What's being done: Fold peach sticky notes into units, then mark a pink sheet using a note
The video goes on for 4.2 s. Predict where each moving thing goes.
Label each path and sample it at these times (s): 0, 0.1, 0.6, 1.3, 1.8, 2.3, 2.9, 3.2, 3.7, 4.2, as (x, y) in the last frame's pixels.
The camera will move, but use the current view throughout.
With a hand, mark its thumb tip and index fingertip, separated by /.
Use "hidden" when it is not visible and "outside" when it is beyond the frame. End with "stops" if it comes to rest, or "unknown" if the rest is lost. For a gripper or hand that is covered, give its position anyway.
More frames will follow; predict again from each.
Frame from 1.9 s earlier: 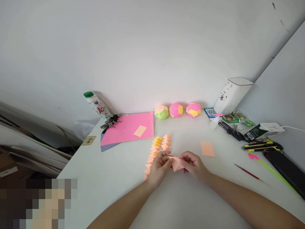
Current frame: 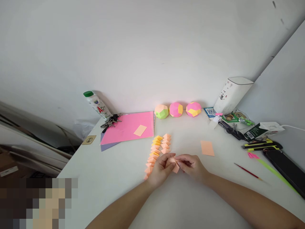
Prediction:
peach sticky note: (174, 165) (175, 165) (177, 169) (177, 168) (177, 168) (177, 168) (177, 171) (178, 171) (177, 161) (177, 162)
left hand: (175, 162)/(175, 155) (175, 162)/(175, 155) (176, 161)/(176, 163) (176, 162)/(178, 165) (176, 163)/(178, 162) (177, 164)/(179, 163) (177, 163)/(168, 171) (177, 163)/(175, 166) (176, 160)/(171, 164) (176, 160)/(171, 159)
right hand: (178, 162)/(175, 161) (178, 163)/(174, 161) (178, 163)/(176, 165) (178, 162)/(176, 164) (178, 162)/(176, 164) (179, 163)/(178, 166) (179, 164)/(181, 167) (178, 164)/(181, 167) (178, 160)/(183, 165) (179, 159)/(177, 156)

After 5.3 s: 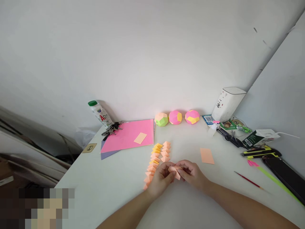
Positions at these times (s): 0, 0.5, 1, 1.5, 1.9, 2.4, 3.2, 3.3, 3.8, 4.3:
left hand: (177, 171)/(175, 168) (176, 171)/(174, 169) (176, 170)/(174, 172) (176, 171)/(175, 173) (176, 170)/(175, 174) stops
right hand: (178, 169)/(175, 169) (177, 174)/(176, 170) (177, 171)/(174, 173) (177, 170)/(175, 178) (176, 171)/(175, 175) (177, 171)/(177, 176) (176, 173)/(180, 175) (176, 172)/(179, 176) stops

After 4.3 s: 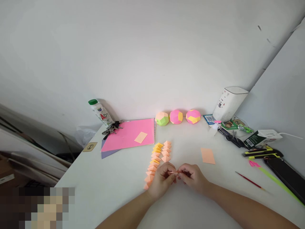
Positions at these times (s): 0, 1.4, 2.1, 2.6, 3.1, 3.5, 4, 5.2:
peach sticky note: (175, 173) (178, 177) (179, 180) (177, 166) (174, 167) stops
left hand: (178, 173)/(175, 176) (177, 171)/(172, 174) (178, 174)/(166, 180) (171, 164)/(169, 179) (176, 167)/(171, 176) (172, 164)/(173, 176) (172, 163)/(173, 176) (176, 168)/(174, 176)
right hand: (178, 173)/(180, 177) (180, 174)/(184, 181) (181, 176)/(188, 180) (181, 167)/(184, 175) (182, 173)/(179, 178) (179, 175)/(178, 173) (179, 175)/(178, 172) (181, 172)/(179, 176)

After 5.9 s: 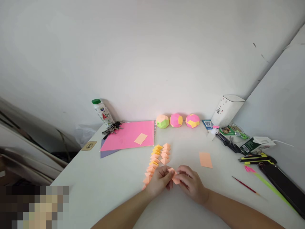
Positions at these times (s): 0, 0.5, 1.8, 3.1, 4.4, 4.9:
peach sticky note: (175, 177) (175, 176) (176, 176) (176, 176) (176, 172) (175, 168)
left hand: (175, 170)/(174, 179) (175, 169)/(179, 179) (176, 173)/(179, 186) (179, 176)/(172, 183) (176, 172)/(175, 181) (174, 169)/(173, 181)
right hand: (181, 178)/(175, 180) (178, 177)/(176, 182) (177, 175)/(179, 179) (176, 174)/(180, 178) (180, 178)/(180, 181) (179, 174)/(182, 171)

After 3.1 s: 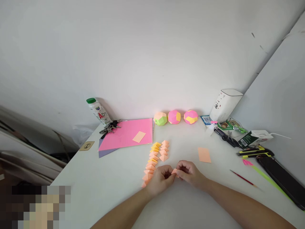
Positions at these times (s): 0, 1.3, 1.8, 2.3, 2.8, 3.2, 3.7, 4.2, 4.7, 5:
peach sticky note: (175, 172) (175, 168) (174, 164) (174, 168) (173, 167) (173, 166) (174, 166) (176, 170) (174, 169) (173, 171)
left hand: (178, 172)/(171, 179) (175, 168)/(174, 177) (173, 165)/(172, 177) (172, 165)/(176, 167) (174, 169)/(175, 162) (174, 169)/(176, 164) (176, 172)/(179, 169) (175, 175)/(177, 163) stops
right hand: (175, 171)/(179, 174) (179, 173)/(179, 177) (178, 170)/(180, 167) (176, 170)/(179, 174) (177, 169)/(174, 171) (177, 170)/(172, 171) (176, 168)/(177, 167) (176, 174)/(178, 176) (180, 171)/(180, 172) (177, 167)/(180, 175)

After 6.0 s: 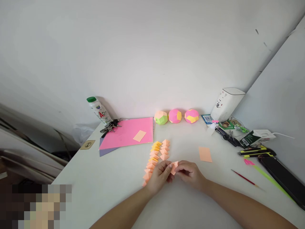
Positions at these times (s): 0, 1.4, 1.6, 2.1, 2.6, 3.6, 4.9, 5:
peach sticky note: (174, 167) (177, 169) (179, 171) (176, 168) (180, 166) (175, 167) (172, 162) (171, 162)
left hand: (173, 163)/(172, 169) (176, 172)/(173, 178) (176, 175)/(172, 179) (175, 172)/(169, 175) (173, 169)/(170, 173) (173, 164)/(173, 168) (192, 216)/(189, 180) (192, 214)/(189, 179)
right hand: (177, 171)/(175, 175) (176, 173)/(178, 174) (178, 175)/(180, 177) (178, 173)/(179, 172) (178, 168)/(179, 174) (177, 168)/(178, 173) (175, 162)/(176, 164) (174, 162)/(176, 164)

